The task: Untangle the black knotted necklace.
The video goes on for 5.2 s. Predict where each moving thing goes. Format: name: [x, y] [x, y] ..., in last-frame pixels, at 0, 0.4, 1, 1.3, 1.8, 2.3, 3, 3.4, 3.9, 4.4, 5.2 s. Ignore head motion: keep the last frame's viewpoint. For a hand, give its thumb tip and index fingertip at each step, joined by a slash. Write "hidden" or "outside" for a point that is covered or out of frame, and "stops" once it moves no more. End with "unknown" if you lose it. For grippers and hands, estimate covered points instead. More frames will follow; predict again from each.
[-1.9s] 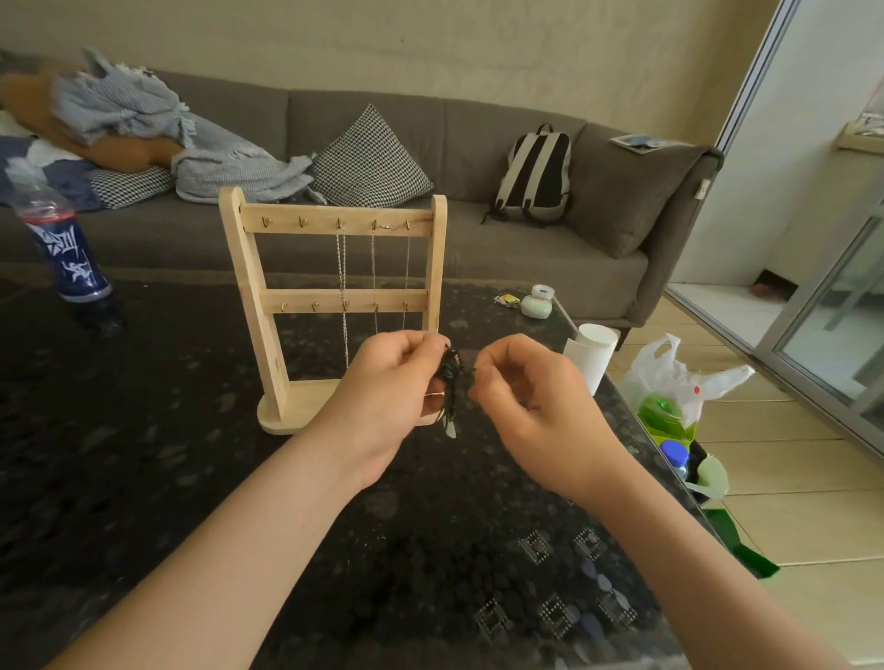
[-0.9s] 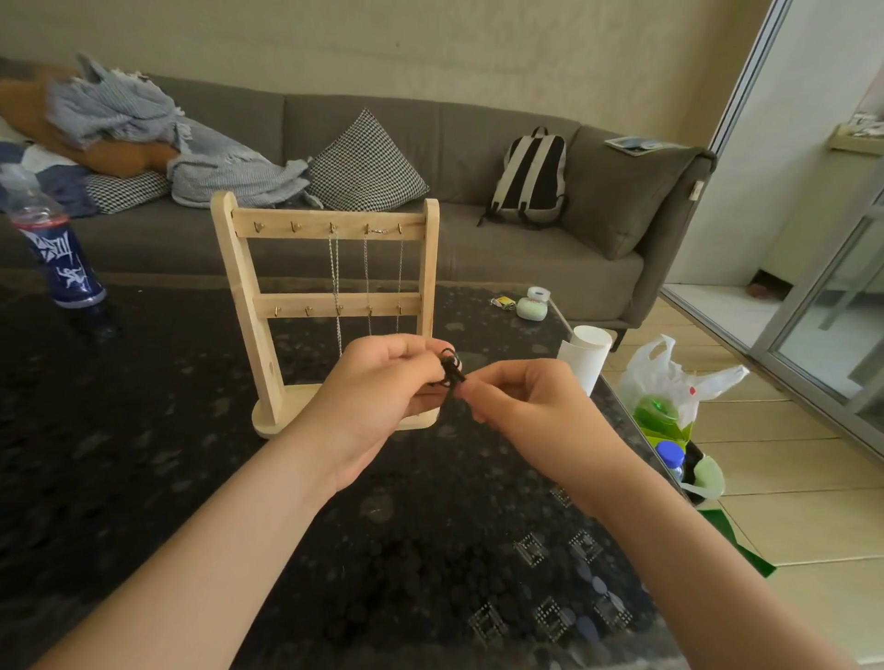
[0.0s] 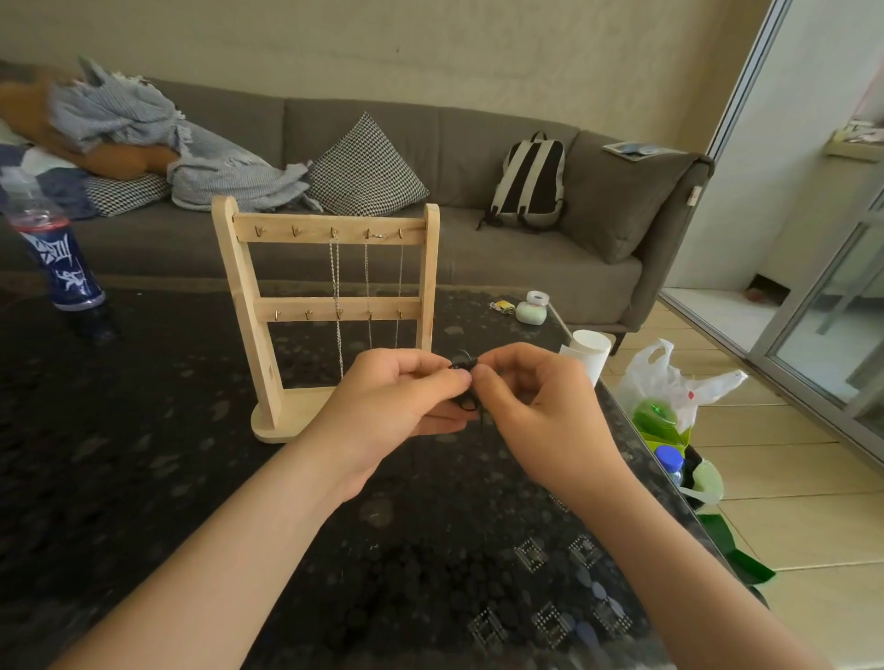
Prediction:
black knotted cord necklace with pale pendant: [466, 380] [462, 386] [464, 387] [467, 387] [470, 385] [472, 386] [469, 395] [465, 398] [468, 395] [462, 395] [455, 405]
right hand: [481, 369]/[474, 376] [482, 375]/[478, 377] [485, 375]/[469, 370] [479, 374]/[471, 376] [489, 376]/[478, 383] [500, 384]/[476, 373] [490, 386]/[486, 413] [484, 381]/[479, 392] [484, 382]/[473, 401] [486, 378]/[472, 390] [490, 383]/[483, 399]

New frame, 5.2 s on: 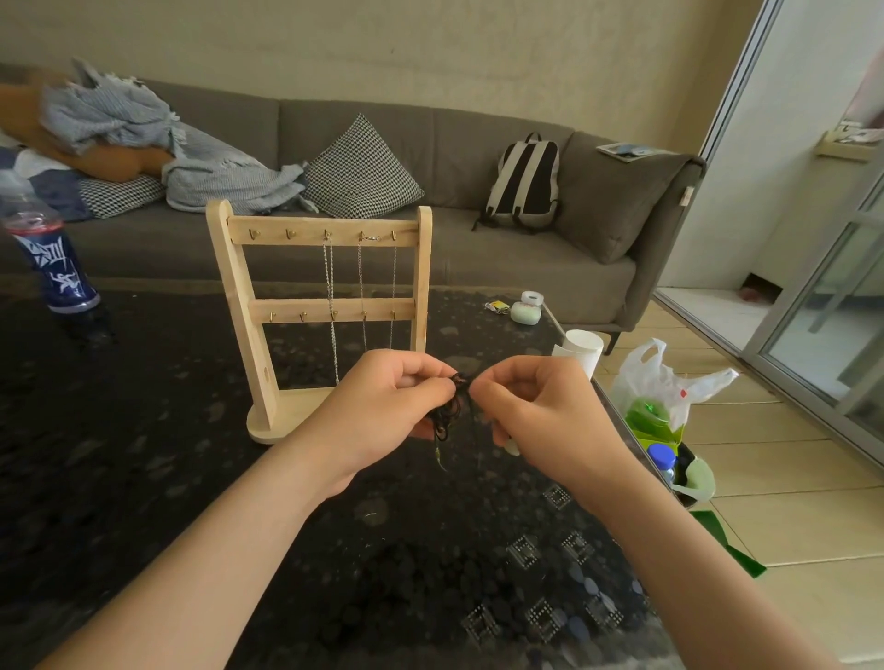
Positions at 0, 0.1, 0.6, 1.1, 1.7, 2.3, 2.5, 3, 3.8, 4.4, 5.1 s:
black knotted cord necklace with pale pendant: [447, 405] [448, 403] [449, 398] [445, 403] [459, 409] [469, 410] [474, 413] [481, 373] [452, 374] [458, 381] [436, 418]
left hand: [447, 382]/[463, 378] [445, 379]/[464, 381] [443, 370]/[457, 375] [451, 369]/[458, 387] [452, 394]/[462, 379] [451, 387]/[466, 378] [459, 394]/[466, 395] [443, 357]/[450, 363] [421, 349]/[429, 344] [438, 374]/[464, 362] [458, 376]/[465, 376]
right hand: [482, 383]/[475, 399] [483, 381]/[477, 392] [479, 390]/[470, 388] [468, 393]/[465, 392] [475, 388]/[474, 394] [474, 386]/[477, 394] [477, 397]/[480, 405] [488, 372]/[486, 389] [467, 372]/[457, 395] [479, 347]/[468, 389] [475, 365]/[464, 371]

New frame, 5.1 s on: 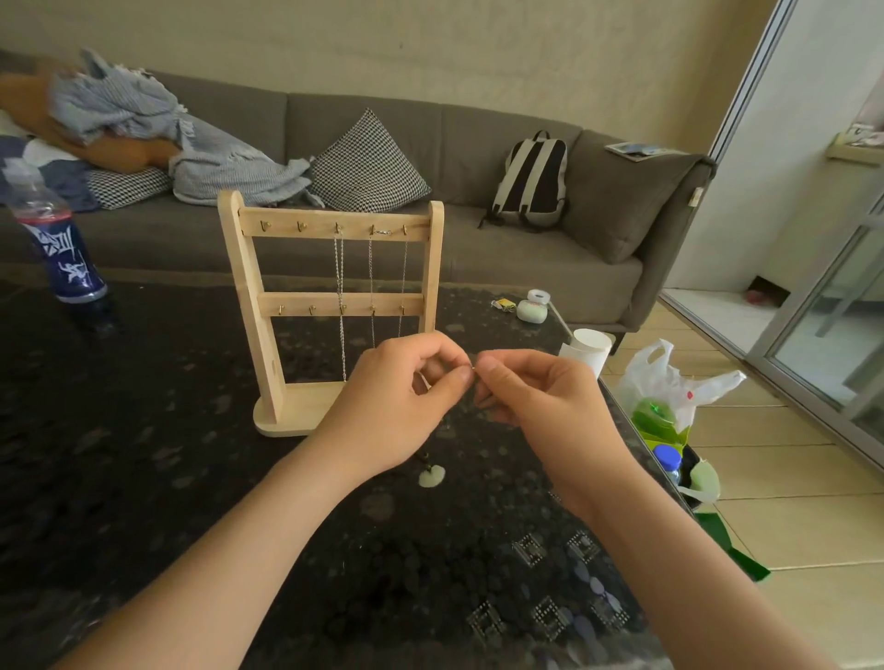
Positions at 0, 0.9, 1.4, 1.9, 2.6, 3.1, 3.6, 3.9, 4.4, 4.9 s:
black knotted cord necklace with pale pendant: [445, 414] [438, 432] [443, 429] [438, 419] [437, 405] [406, 390] [415, 383] [433, 374] [469, 395] [454, 382]
left hand: [468, 372]/[475, 373] [465, 367]/[465, 383] [464, 378]/[466, 382] [450, 360]/[461, 381] [430, 354]/[437, 353] [392, 343]/[392, 339] [397, 340]/[394, 335] [399, 353]/[402, 323] [456, 371]/[470, 372] [442, 355]/[456, 360]
right hand: [485, 362]/[474, 367] [475, 371]/[468, 391] [484, 366]/[468, 396] [495, 358]/[488, 356] [498, 402]/[483, 384] [489, 399]/[493, 406] [437, 396]/[432, 404] [450, 383]/[450, 388] [476, 381]/[476, 377] [478, 392]/[468, 361]

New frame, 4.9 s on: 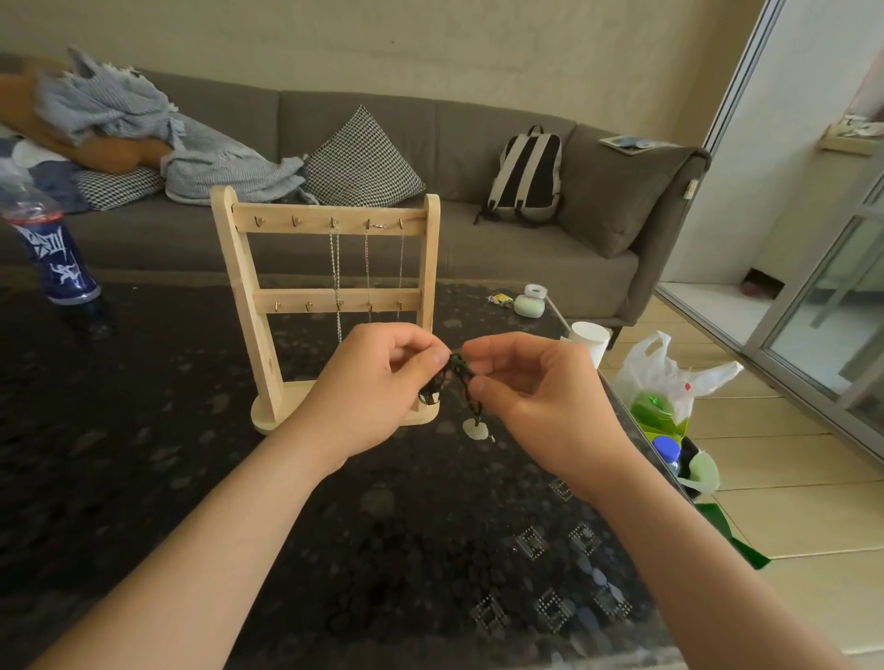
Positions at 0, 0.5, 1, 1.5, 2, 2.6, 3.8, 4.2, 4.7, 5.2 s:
black knotted cord necklace with pale pendant: [453, 376] [458, 375] [442, 364] [469, 379] [476, 376] [472, 385] [461, 373] [465, 381] [459, 390] [464, 382]
left hand: [440, 349]/[455, 354] [451, 350]/[458, 356] [422, 329]/[440, 344] [461, 363]/[475, 362] [406, 330]/[425, 325] [405, 341]/[414, 348] [446, 361]/[459, 369] [451, 367]/[471, 350] [454, 362]/[460, 365] [448, 351]/[459, 358]
right hand: [478, 385]/[467, 354] [480, 363]/[465, 357] [478, 359]/[469, 375] [485, 356]/[468, 382] [506, 363]/[475, 394] [486, 347]/[474, 363] [478, 368]/[465, 368] [489, 359]/[469, 381] [471, 369]/[479, 367] [482, 368]/[460, 381]

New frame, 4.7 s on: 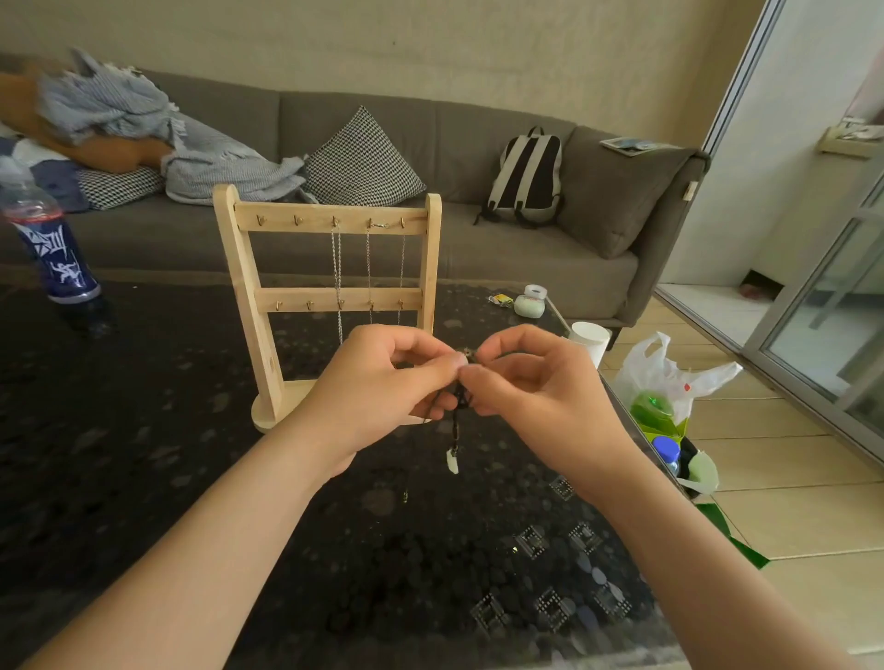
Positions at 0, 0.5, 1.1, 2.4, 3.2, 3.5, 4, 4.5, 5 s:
black knotted cord necklace with pale pendant: [460, 388] [465, 381] [476, 374] [469, 369] [480, 378] [488, 377] [497, 380] [496, 392] [481, 394]
left hand: [456, 361]/[461, 363] [449, 349]/[460, 357] [464, 354]/[468, 365] [450, 342]/[467, 361] [472, 363]/[486, 348] [490, 353]/[505, 347] [492, 348]/[504, 343] [477, 362]/[492, 363] [477, 365]/[491, 371]
right hand: [472, 368]/[480, 366] [483, 367]/[461, 380] [489, 352]/[490, 358] [491, 358]/[477, 377] [499, 361]/[489, 374] [507, 360]/[509, 352] [515, 351]/[503, 349] [507, 361]/[501, 367] [493, 360]/[482, 363]

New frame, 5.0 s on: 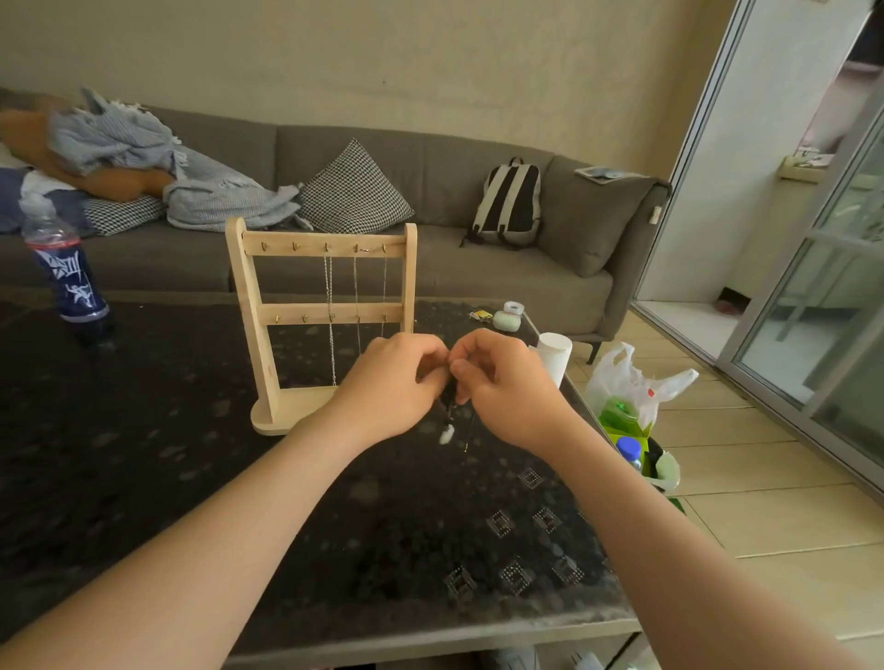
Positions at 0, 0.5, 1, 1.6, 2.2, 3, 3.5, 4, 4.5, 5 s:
black knotted cord necklace with pale pendant: [449, 391] [420, 375] [423, 375] [433, 383] [462, 368] [445, 376] [445, 383] [446, 374] [448, 379] [456, 369]
left hand: [446, 366]/[458, 371] [411, 331]/[400, 356] [392, 326]/[411, 333] [384, 325]/[391, 326] [426, 353]/[431, 364] [444, 343]/[447, 377] [447, 361]/[449, 360] [443, 359]/[446, 353] [447, 361]/[449, 355] [446, 349]/[451, 350]
right hand: [459, 361]/[449, 364] [450, 353]/[439, 362] [456, 353]/[448, 371] [448, 349]/[439, 357] [467, 333]/[462, 346] [435, 392]/[452, 364] [455, 365]/[456, 362] [470, 359]/[459, 357] [463, 360]/[458, 371] [475, 357]/[473, 369]

